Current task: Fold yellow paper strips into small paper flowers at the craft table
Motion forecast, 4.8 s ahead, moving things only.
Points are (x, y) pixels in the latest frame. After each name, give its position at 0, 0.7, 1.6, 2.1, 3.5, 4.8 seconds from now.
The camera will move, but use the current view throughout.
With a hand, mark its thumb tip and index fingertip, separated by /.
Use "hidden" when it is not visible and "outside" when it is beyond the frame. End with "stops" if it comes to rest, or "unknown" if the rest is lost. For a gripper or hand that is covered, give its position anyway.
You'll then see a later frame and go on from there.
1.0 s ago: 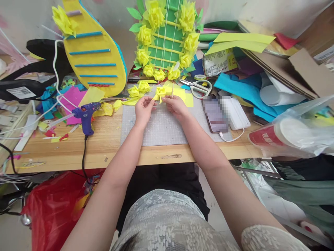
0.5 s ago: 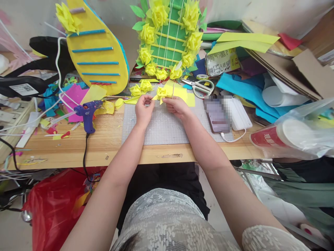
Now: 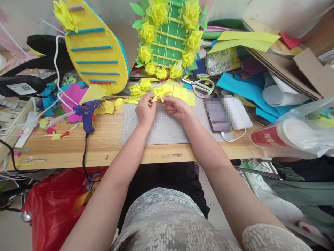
left hand: (152, 101)/(155, 98) (156, 103)/(156, 99) (157, 102)/(157, 100) (156, 101)/(157, 99) (160, 102)/(155, 99) (153, 98)/(149, 97)

